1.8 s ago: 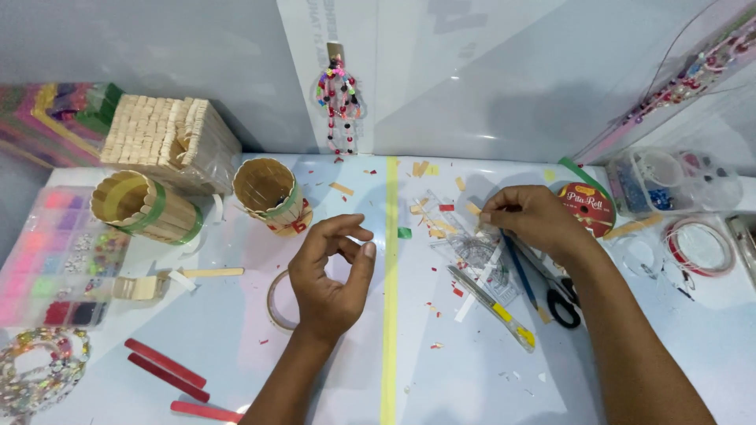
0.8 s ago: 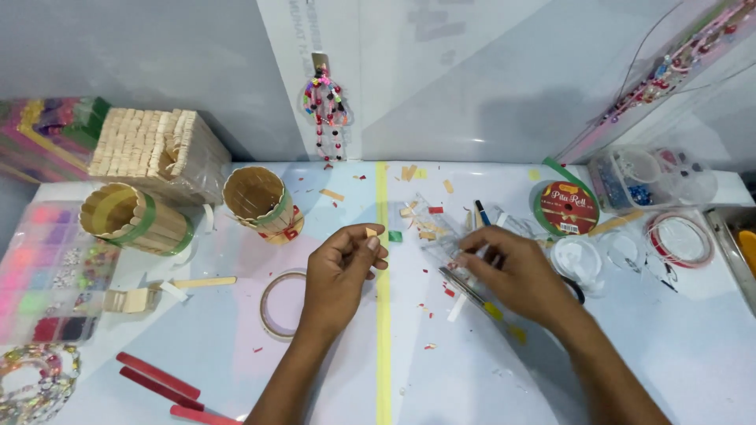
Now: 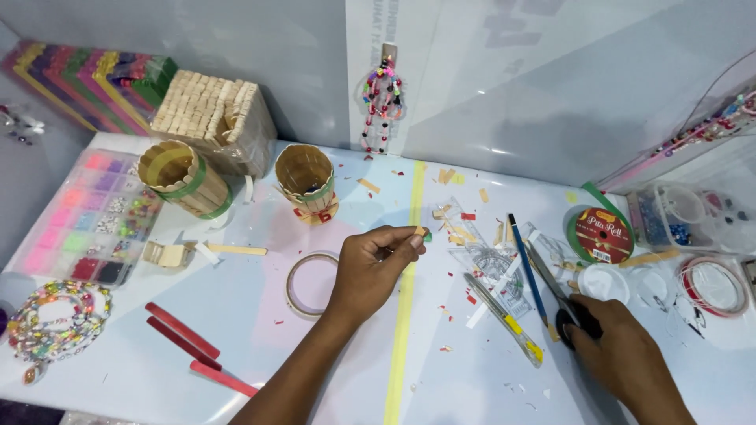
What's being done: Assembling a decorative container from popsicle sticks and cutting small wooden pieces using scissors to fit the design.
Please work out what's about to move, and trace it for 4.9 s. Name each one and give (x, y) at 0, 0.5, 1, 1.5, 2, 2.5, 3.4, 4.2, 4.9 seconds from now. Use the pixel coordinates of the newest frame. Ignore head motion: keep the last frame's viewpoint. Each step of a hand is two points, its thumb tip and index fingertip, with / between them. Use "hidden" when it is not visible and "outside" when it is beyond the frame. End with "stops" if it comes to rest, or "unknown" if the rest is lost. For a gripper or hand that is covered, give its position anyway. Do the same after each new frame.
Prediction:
small wooden stick piece: (421, 231) (424, 233) (431, 241) (431, 244) (432, 246) (432, 248) (432, 241) (430, 246) (425, 259)
black-handled scissors: (563, 302) (583, 304) (479, 286) (465, 282) (462, 282) (464, 284) (472, 282) (476, 286) (470, 293)
left hand: (418, 240)/(426, 232) (422, 242)/(425, 236) (427, 247)/(433, 245) (431, 251)/(434, 250) (430, 253)/(434, 253) (432, 254)/(433, 257) (429, 248)/(431, 240) (425, 249)/(426, 240) (422, 255)/(411, 229)
right hand: (568, 330)/(574, 295) (605, 338)/(600, 295) (468, 324)/(464, 278) (455, 318)/(448, 274) (457, 322)/(451, 276) (463, 317)/(452, 278) (462, 315)/(456, 275) (462, 321)/(451, 288) (460, 334)/(448, 293)

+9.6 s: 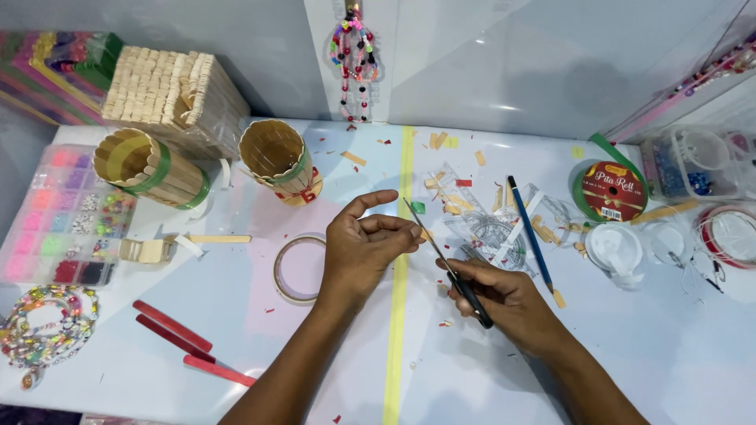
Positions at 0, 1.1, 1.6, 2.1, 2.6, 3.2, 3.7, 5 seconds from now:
small wooden stick piece: (425, 234) (425, 235) (429, 238) (428, 238) (431, 236) (410, 227) (429, 226) (440, 223)
black-handled scissors: (454, 274) (451, 274) (453, 275) (452, 275) (453, 272) (469, 259) (461, 275) (459, 271)
right hand: (455, 305)/(444, 260) (454, 304)/(441, 260) (453, 303)/(440, 258) (453, 302)/(441, 258) (453, 301)/(442, 255) (465, 291)/(455, 252) (458, 302)/(446, 267) (454, 295)/(440, 261)

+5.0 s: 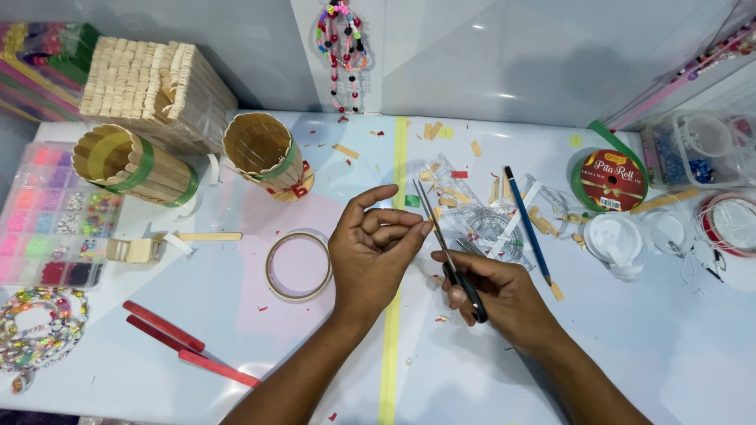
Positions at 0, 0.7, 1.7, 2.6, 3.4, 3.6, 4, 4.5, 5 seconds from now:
small wooden stick piece: (433, 217) (429, 224) (429, 225) (425, 224) (403, 200) (405, 202) (446, 236) (435, 226) (442, 233)
black-handled scissors: (454, 266) (451, 267) (450, 269) (449, 269) (450, 268) (456, 261) (485, 246) (463, 278) (462, 277)
left hand: (426, 226)/(397, 192) (423, 229)/(408, 202) (420, 236)/(404, 201) (415, 237)/(403, 200) (399, 218)/(375, 183) (400, 220)/(377, 183) (435, 252)/(421, 191) (427, 242)/(406, 184) (430, 250)/(406, 185)
right hand: (449, 291)/(434, 256) (448, 292)/(433, 258) (447, 294)/(432, 260) (444, 296)/(431, 258) (448, 298)/(448, 254) (451, 292)/(453, 255) (475, 279)/(475, 238) (466, 308)/(452, 274) (465, 305)/(451, 274)

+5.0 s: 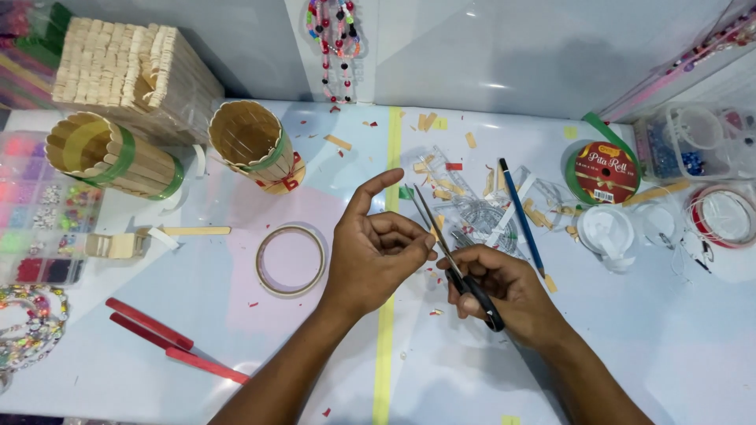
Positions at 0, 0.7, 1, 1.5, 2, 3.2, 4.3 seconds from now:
small wooden stick piece: (437, 227) (432, 225) (432, 223) (411, 206) (418, 205) (435, 228) (444, 231)
black-handled scissors: (457, 272) (446, 269) (446, 269) (457, 257) (443, 265) (448, 277) (448, 277)
left hand: (425, 244)/(400, 177) (425, 239)/(392, 168) (426, 238)/(394, 170) (401, 222)/(404, 183) (413, 218)/(405, 189) (430, 230)/(433, 227) (439, 234)/(444, 229)
right hand: (460, 299)/(445, 268) (450, 296)/(438, 264) (448, 298)/(436, 264) (452, 291)/(449, 244) (442, 292)/(453, 248) (447, 243)/(441, 242) (448, 237)/(455, 237)

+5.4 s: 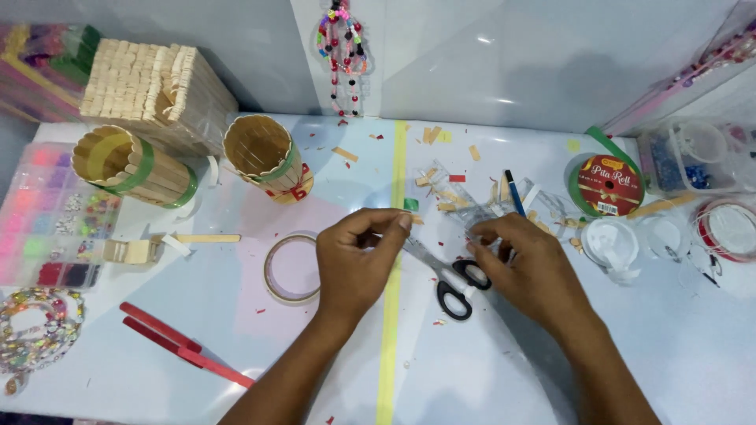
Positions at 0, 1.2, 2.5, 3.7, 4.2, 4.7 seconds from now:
yellow utility knife: hidden (468, 284) (461, 290) (448, 273) (450, 278) (452, 280)
left hand: (404, 221)/(406, 215) (409, 224)/(403, 224) (422, 231)/(423, 225) (415, 228)/(416, 221) (419, 230)/(418, 221) (421, 231)/(420, 226)
right hand: (478, 249)/(474, 233) (450, 258)/(454, 244) (443, 266)/(448, 250) stops

